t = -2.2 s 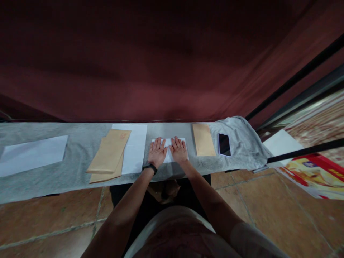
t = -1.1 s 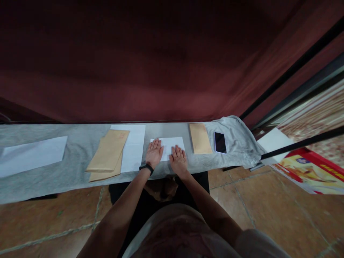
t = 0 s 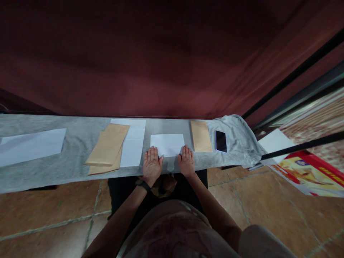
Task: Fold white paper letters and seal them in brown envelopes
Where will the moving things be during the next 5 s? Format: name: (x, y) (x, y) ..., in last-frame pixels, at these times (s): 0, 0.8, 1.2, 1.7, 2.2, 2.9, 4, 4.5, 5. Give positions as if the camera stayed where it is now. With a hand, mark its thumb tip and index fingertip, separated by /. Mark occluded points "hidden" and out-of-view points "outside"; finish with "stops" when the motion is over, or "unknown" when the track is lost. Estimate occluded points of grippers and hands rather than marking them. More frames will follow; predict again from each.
left hand: (163, 158)/(157, 148) (167, 151)/(163, 142) (174, 145)/(174, 137) (172, 149)/(172, 141) (169, 159)/(168, 149) (168, 153)/(165, 144) (169, 149)/(168, 140) (168, 151)/(167, 141) (165, 154)/(165, 145)
right hand: (179, 155)/(183, 147) (176, 159)/(179, 150) (176, 159)/(179, 150) (178, 154)/(179, 147) (170, 141)/(170, 135) (172, 141)/(174, 134) (172, 142)/(173, 134) (171, 148)/(171, 141) (177, 153)/(179, 144)

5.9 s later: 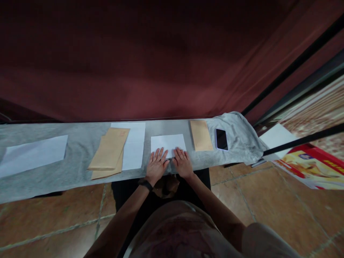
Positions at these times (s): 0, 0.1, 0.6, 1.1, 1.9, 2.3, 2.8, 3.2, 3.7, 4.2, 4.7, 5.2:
folded white paper letter: (168, 146) (168, 146) (169, 146) (168, 146) (168, 146) (168, 145) (162, 158) (164, 155) (163, 151) stops
left hand: (168, 161)/(167, 151) (168, 161)/(167, 152) (167, 160)/(165, 150) (167, 150)/(166, 142) (162, 155)/(157, 146) (161, 156)/(157, 147) (139, 155)/(143, 149) (152, 167)/(155, 160) (155, 157)/(150, 147) (164, 155)/(163, 147) (165, 156)/(159, 147) (162, 156)/(159, 147)
right hand: (174, 160)/(175, 151) (172, 161)/(173, 151) (176, 157)/(177, 148) (173, 152)/(175, 144) (182, 149)/(184, 143) (182, 143)/(180, 144) (168, 168)/(165, 168) (172, 161)/(167, 158) (173, 153)/(171, 144) (165, 159)/(161, 151) (169, 156)/(171, 146) (171, 156)/(172, 146)

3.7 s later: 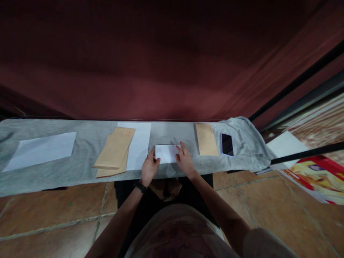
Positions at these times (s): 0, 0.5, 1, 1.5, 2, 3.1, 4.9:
left hand: (159, 159)/(155, 149) (168, 157)/(168, 149) (169, 158)/(164, 148) (166, 158)/(164, 149) (168, 159)/(164, 150) (173, 157)/(171, 148) (168, 161)/(170, 160)
right hand: (178, 155)/(176, 146) (169, 161)/(166, 153) (173, 158)/(175, 149) (175, 158)/(177, 149) (173, 156)/(175, 147) (178, 158)/(179, 150) (177, 153)/(175, 146)

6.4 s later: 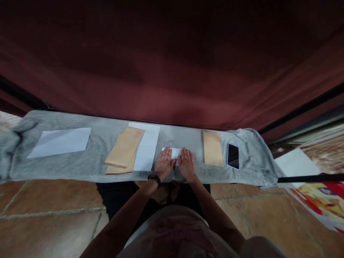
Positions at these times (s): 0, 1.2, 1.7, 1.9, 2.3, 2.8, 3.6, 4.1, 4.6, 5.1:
left hand: (174, 161)/(172, 150) (173, 165)/(171, 154) (172, 175)/(173, 166) (171, 177)/(172, 169) (171, 176)/(175, 167) (177, 172)/(179, 162) (183, 164)/(187, 156) (184, 163)/(188, 155) (182, 161)/(185, 152) (175, 163)/(178, 153)
right hand: (179, 158)/(180, 150) (180, 159)/(183, 151) (173, 166)/(169, 160) (167, 165)/(162, 161) (165, 157)/(162, 150) (180, 173)/(178, 164) (184, 173)/(180, 167) (183, 175)/(180, 167) (183, 175)/(180, 166) (177, 164)/(176, 155)

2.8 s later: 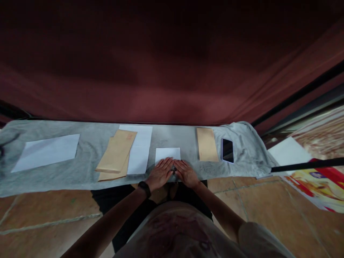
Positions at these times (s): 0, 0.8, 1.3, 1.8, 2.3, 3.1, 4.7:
left hand: (172, 172)/(174, 162) (178, 163)/(181, 155) (179, 162)/(182, 154) (176, 160)/(180, 151) (169, 164)/(172, 153) (165, 161)/(159, 151) (161, 156)/(158, 148)
right hand: (176, 173)/(173, 164) (179, 172)/(175, 167) (179, 175)/(175, 166) (179, 174)/(174, 166) (172, 164)/(170, 155) (175, 158)/(180, 149) (166, 166)/(168, 154)

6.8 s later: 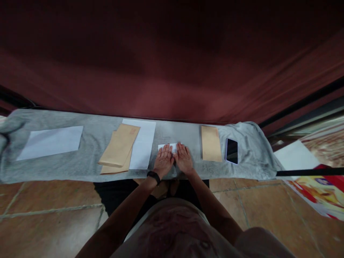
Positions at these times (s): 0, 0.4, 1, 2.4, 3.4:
left hand: (172, 158)/(172, 148) (174, 159)/(177, 149) (170, 158)/(168, 147) (177, 164)/(182, 157) (140, 157)/(133, 147)
right hand: (175, 154)/(177, 145) (175, 155)/(177, 146) (179, 157)/(180, 148) (185, 166)/(181, 160) (173, 158)/(174, 148)

